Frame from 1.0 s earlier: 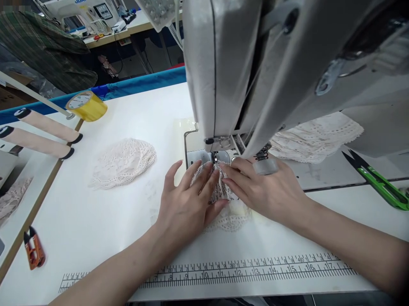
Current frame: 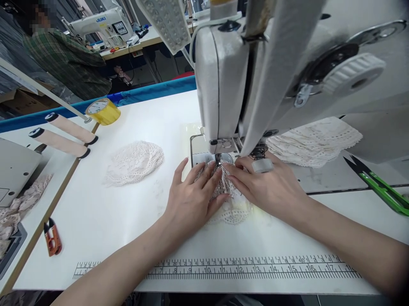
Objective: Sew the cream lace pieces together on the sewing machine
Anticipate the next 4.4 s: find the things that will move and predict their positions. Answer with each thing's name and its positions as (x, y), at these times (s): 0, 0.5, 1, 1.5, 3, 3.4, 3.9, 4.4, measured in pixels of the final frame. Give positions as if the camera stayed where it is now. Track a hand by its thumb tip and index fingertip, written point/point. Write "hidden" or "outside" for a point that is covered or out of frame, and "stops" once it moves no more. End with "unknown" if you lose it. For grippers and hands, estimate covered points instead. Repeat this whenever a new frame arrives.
cream lace piece: (229, 192) (224, 185) (222, 179) (223, 177) (224, 179) (222, 177) (222, 174) (220, 168)
left hand: (225, 191)/(224, 170) (223, 210)/(222, 193) (209, 196)/(218, 202) (222, 196)/(224, 180) (221, 194)/(220, 189) (217, 199)/(227, 185) (215, 191)/(225, 178) (213, 183)/(223, 172)
right hand: (233, 173)/(227, 165) (240, 189)/(235, 185) (243, 190)/(242, 194) (240, 188)/(237, 195) (236, 186)/(233, 190) (242, 185)/(232, 189) (240, 181)/(229, 186) (238, 172)/(229, 176)

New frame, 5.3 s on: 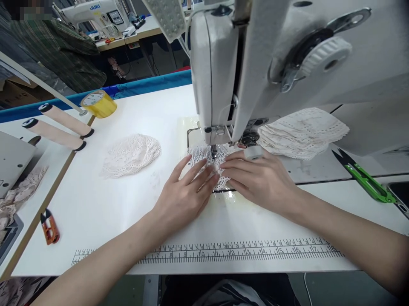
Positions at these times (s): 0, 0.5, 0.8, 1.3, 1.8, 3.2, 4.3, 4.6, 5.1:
cream lace piece: (216, 165) (214, 160) (210, 148) (208, 150) (207, 148) (203, 143) (222, 181) stops
left hand: (208, 188)/(222, 178) (209, 178)/(220, 167) (210, 172)/(219, 162) (214, 186)/(218, 172) (214, 182)/(216, 166) (213, 174)/(214, 157) (217, 181)/(219, 161) stops
right hand: (229, 171)/(221, 174) (232, 161)/(223, 166) (231, 157)/(223, 160) (236, 166)/(220, 167) (236, 164)/(220, 164) (237, 161)/(222, 160) (232, 166)/(224, 164) (232, 166)/(224, 162) (231, 166)/(223, 160)

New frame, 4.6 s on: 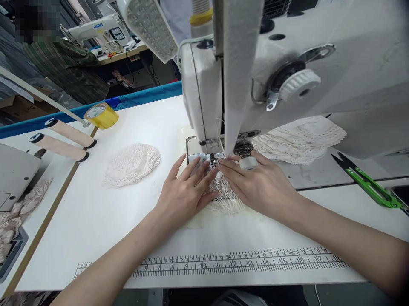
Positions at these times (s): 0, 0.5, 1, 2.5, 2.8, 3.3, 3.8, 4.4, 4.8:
cream lace piece: (222, 189) (222, 187) (220, 182) (217, 178) (216, 177) (215, 168) (211, 163) (206, 157) (201, 152)
left hand: (216, 191)/(218, 171) (217, 191)/(218, 169) (219, 205)/(219, 190) (206, 186)/(217, 173) (206, 188)/(219, 176) (211, 191)/(218, 178) (214, 188)/(217, 175) (216, 187)/(214, 168) (214, 182)/(212, 160)
right hand: (231, 174)/(223, 170) (230, 174)/(222, 168) (227, 184)/(223, 183) (237, 176)/(221, 181) (236, 176)/(219, 180) (230, 180)/(218, 181) (235, 173)/(220, 174) (236, 172)/(219, 170) (238, 166)/(226, 166)

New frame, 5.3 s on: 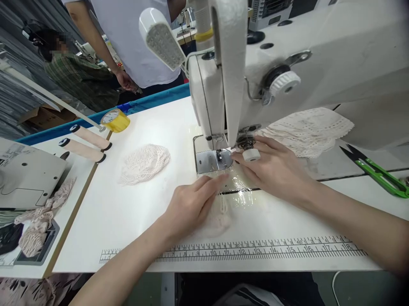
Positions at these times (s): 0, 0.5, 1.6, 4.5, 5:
cream lace piece: (211, 217) (212, 214) (225, 240) (231, 237) (234, 209)
left hand: (214, 184)/(220, 172) (218, 194)/(211, 194) (232, 224)/(237, 208) (192, 238)/(186, 250) (243, 225)/(224, 194)
right hand: (247, 158)/(236, 161) (221, 191)/(220, 184) (231, 197)/(236, 203) unknown

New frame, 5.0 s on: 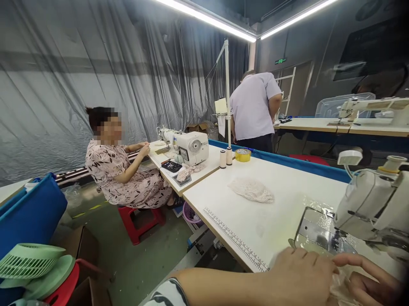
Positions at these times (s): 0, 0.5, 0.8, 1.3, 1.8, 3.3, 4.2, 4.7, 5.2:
cream lace piece: (340, 289) (303, 266) (317, 269) (323, 271) (315, 264) (309, 263) (313, 280) (308, 274) (302, 269)
left hand: outside/(333, 268) (298, 243)/(316, 249) (306, 244)/(329, 254) (347, 266)/(336, 258) (319, 252)/(318, 249) (319, 255)/(318, 251) (341, 284)/(319, 262) unknown

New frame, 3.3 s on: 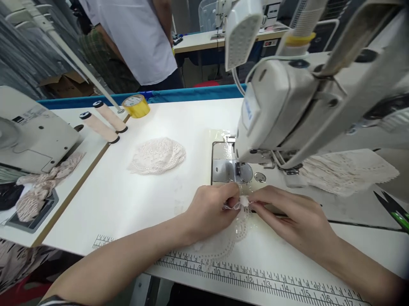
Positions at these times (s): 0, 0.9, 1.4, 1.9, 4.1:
cream lace piece: (224, 231) (230, 242) (225, 245) (219, 248) (226, 251)
left hand: (229, 204)/(228, 207) (249, 229)/(231, 224) unknown

